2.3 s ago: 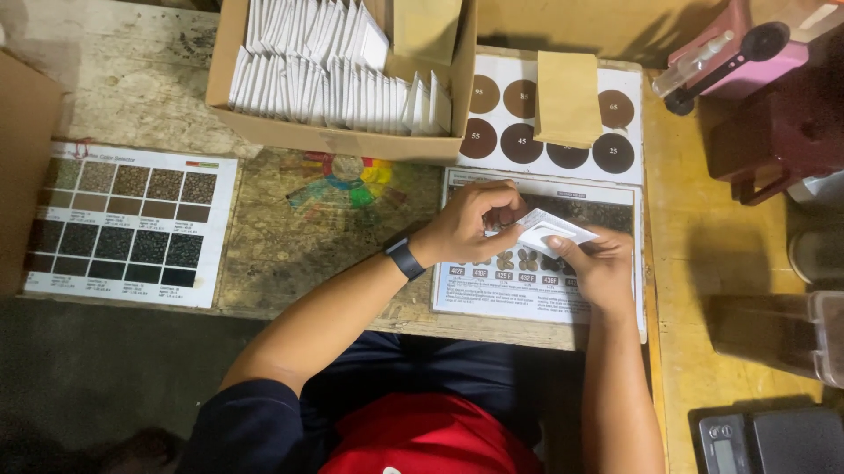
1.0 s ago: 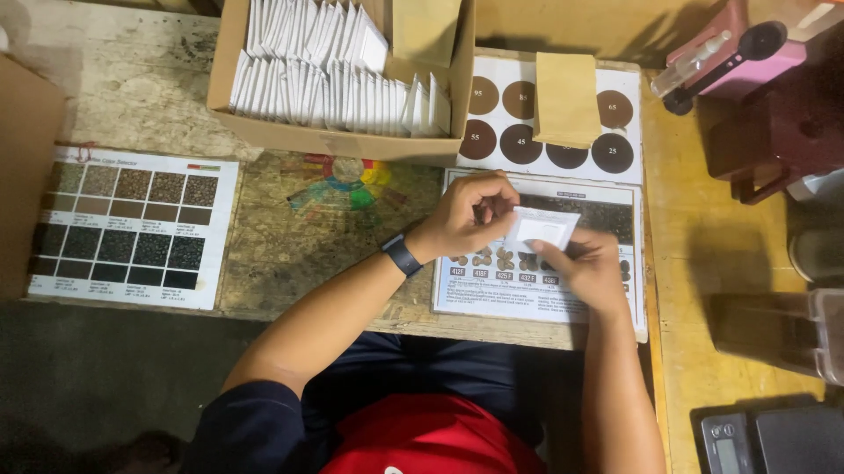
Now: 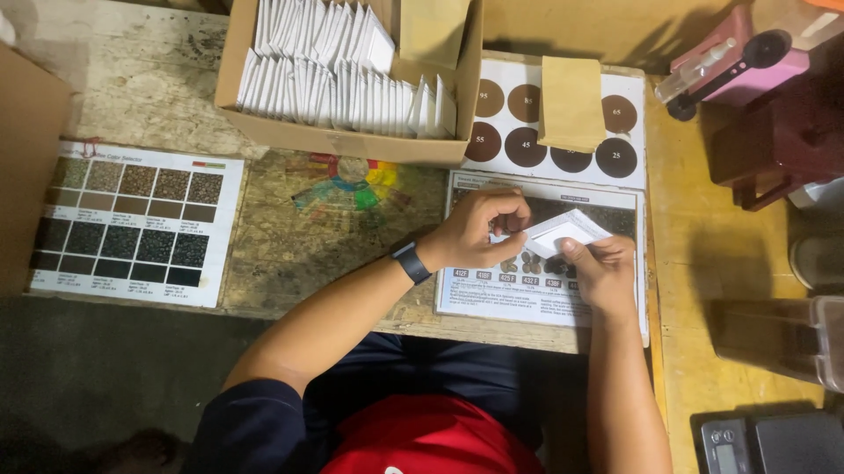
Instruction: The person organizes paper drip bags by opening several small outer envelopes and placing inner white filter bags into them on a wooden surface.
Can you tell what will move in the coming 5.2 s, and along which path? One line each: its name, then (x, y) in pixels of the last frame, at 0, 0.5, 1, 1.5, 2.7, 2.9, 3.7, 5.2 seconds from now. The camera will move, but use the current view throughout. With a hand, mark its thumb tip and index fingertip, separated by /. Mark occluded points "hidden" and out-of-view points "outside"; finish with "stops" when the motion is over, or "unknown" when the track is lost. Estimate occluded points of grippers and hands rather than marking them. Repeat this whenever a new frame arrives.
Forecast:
white paper filter bag: (564, 234) (559, 231) (511, 210) (509, 221) hidden hidden hidden (514, 241)
small kraft paper envelope: (571, 104) (571, 104) (571, 104) (571, 99) (523, 242) (520, 240) (524, 248) (505, 203)
left hand: (525, 235)/(522, 234) (533, 235)/(527, 232) (508, 194)/(514, 173) (515, 207)/(527, 178) (502, 243)/(545, 200) (503, 240)/(544, 191) (496, 243)/(546, 205) (486, 204)/(512, 156)
right hand: (557, 238)/(562, 248) (550, 235)/(557, 246) (579, 157)/(576, 150) (588, 138)/(579, 133) (559, 255)/(562, 253) (547, 254)/(543, 250) (545, 274)/(519, 274) (499, 248)/(535, 231)

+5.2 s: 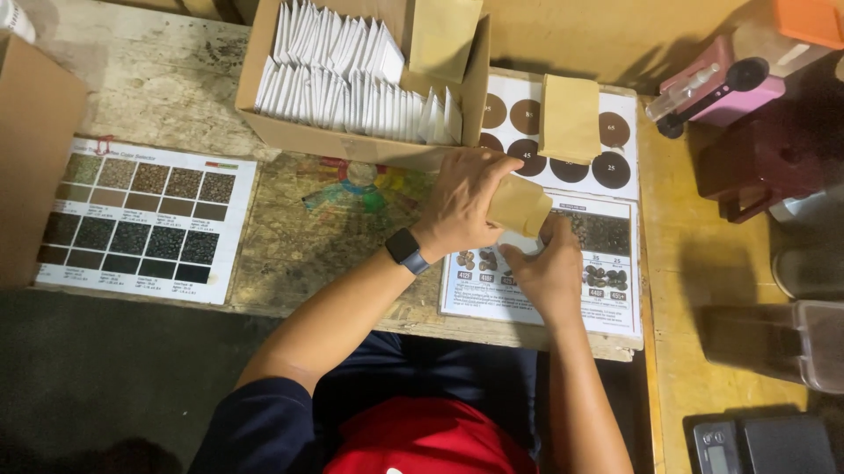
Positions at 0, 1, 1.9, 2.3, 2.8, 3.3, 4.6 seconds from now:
white paper filter bag: (520, 245) (578, 279) (559, 280) (558, 277) (558, 275) (560, 276) (560, 254)
small kraft paper envelope: (517, 204) (526, 234) (526, 243) stops
left hand: (494, 208)/(523, 162) (489, 239)/(541, 194) (489, 252)/(541, 208) (489, 258)/(537, 207) stops
right hand: (505, 252)/(539, 236) (579, 264)/(602, 244) (572, 243)/(564, 242) (558, 246)/(573, 240) (561, 242)/(565, 237) (557, 239)/(574, 227) (564, 252)/(578, 231)

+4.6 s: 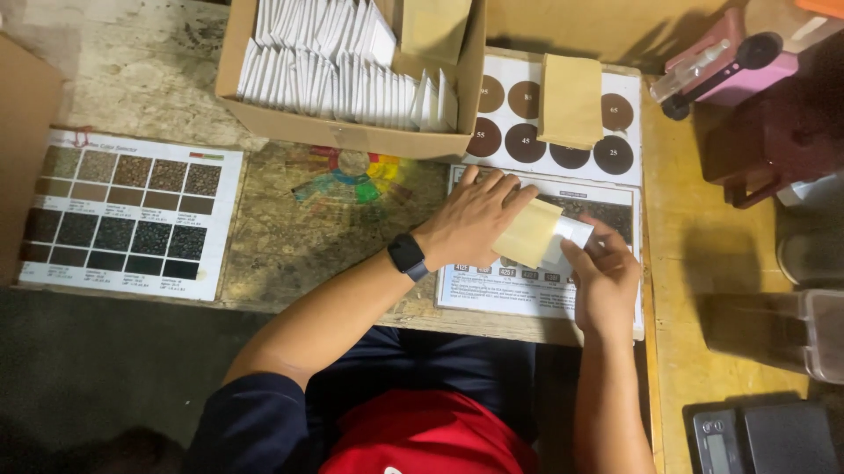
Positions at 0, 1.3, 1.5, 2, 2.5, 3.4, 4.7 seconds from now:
white paper filter bag: (559, 244) (544, 241) (522, 245) (507, 241) (502, 261) (571, 259) (510, 260)
small kraft paper envelope: (526, 230) (525, 185) (505, 184) (493, 180) (514, 198) (549, 189) (512, 198)
left hand: (490, 248)/(535, 189) (533, 231)/(552, 172) (520, 219)/(535, 159) (506, 181)/(536, 168) (536, 182)/(552, 191) (531, 193)/(540, 176) (531, 198)/(547, 200)
right hand: (564, 242)/(578, 220) (546, 241)/(557, 243) (520, 245)/(524, 243) (503, 259)/(509, 216) (511, 275)/(504, 223) (556, 245)/(561, 225) (534, 264)/(531, 201)

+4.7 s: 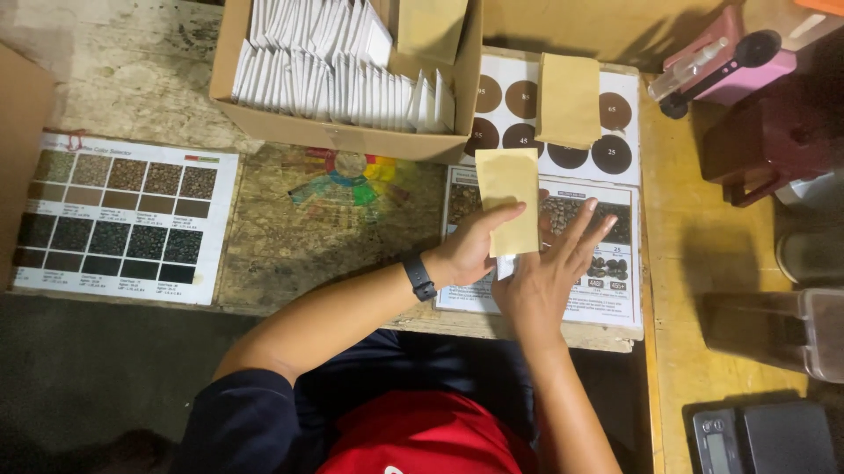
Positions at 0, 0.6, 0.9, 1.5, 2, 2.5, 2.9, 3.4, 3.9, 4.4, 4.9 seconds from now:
small kraft paper envelope: (509, 201) (505, 195) (503, 194) (509, 203) (512, 203) (550, 215) (587, 234) (593, 230) (592, 227) (585, 231) (550, 238)
left hand: (528, 202)/(544, 202) (525, 183)/(544, 195) (523, 179)/(539, 188) (528, 198)/(541, 204) (528, 197)/(549, 209) (563, 222)/(556, 215) (556, 348)/(557, 342) (578, 351)/(585, 352) (551, 407)/(566, 419) (578, 290)/(595, 281) (539, 256)/(556, 224)
right hand: (531, 267)/(528, 205) (530, 272)/(524, 211) (526, 256)/(519, 242) (529, 243)/(523, 236) (525, 238)/(525, 249) (561, 252)/(551, 221) (583, 273)/(599, 237) (587, 262)/(596, 231) (589, 265)/(598, 229) (585, 278)/(586, 236) (575, 249)/(548, 249)

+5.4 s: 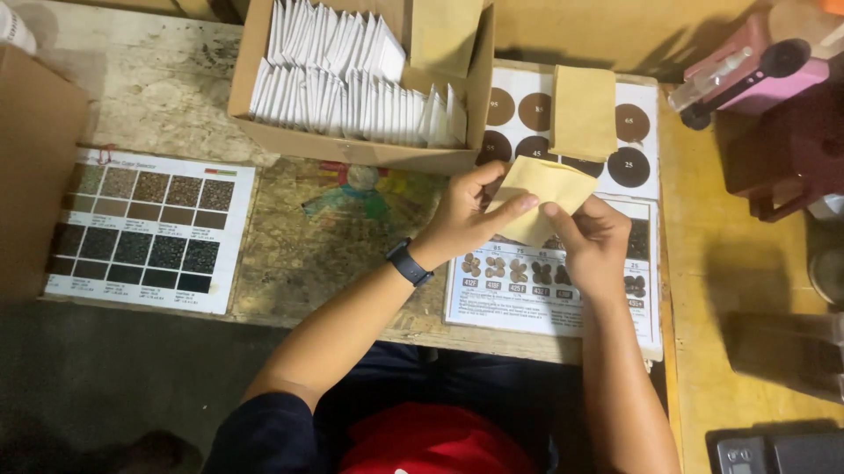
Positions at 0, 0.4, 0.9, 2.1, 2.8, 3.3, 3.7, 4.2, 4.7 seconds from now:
small kraft paper envelope: (539, 201) (539, 209) (547, 205) (553, 184) (538, 203) (534, 221) (536, 216) (540, 216) (532, 219)
left hand: (534, 201)/(530, 199) (532, 199)/(513, 217) (533, 199)/(513, 221) (546, 227)/(520, 240) (526, 207)/(487, 237) (525, 207)/(495, 235) (532, 208)/(500, 230) (535, 213)/(504, 228) (536, 209)/(508, 229)
right hand: (549, 203)/(544, 196) (551, 202)/(547, 199) (567, 192)/(557, 188) (532, 207)/(526, 235) (522, 233)/(527, 250) (539, 222)/(532, 245) (544, 210)/(533, 230) (540, 205)/(541, 207) (547, 206)/(536, 219)

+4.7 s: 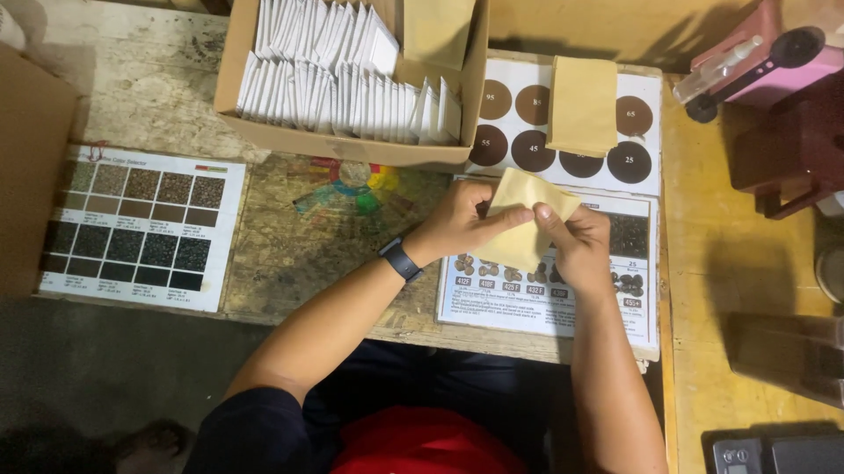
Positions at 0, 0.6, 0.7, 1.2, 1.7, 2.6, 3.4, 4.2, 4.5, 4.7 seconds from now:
small kraft paper envelope: (525, 220) (516, 210) (511, 205) (534, 183) (540, 179) (522, 207) (518, 225) (527, 217) (523, 205) (542, 196)
left hand: (528, 211)/(500, 231) (509, 182)/(478, 225) (507, 177)/(473, 220) (525, 206)/(486, 231) (531, 219)/(501, 247) (519, 207)/(477, 240) (520, 202)/(470, 237) (526, 215)/(496, 232) (517, 198)/(499, 214) (516, 210)/(491, 230)
right hand: (541, 206)/(530, 219) (524, 215)/(515, 230) (519, 218)/(512, 233) (517, 218)/(512, 236) (527, 205)/(512, 242) (530, 216)/(523, 242) (534, 208)/(522, 223) (543, 205)/(532, 217) (516, 212)/(514, 213) (535, 207)/(529, 209)

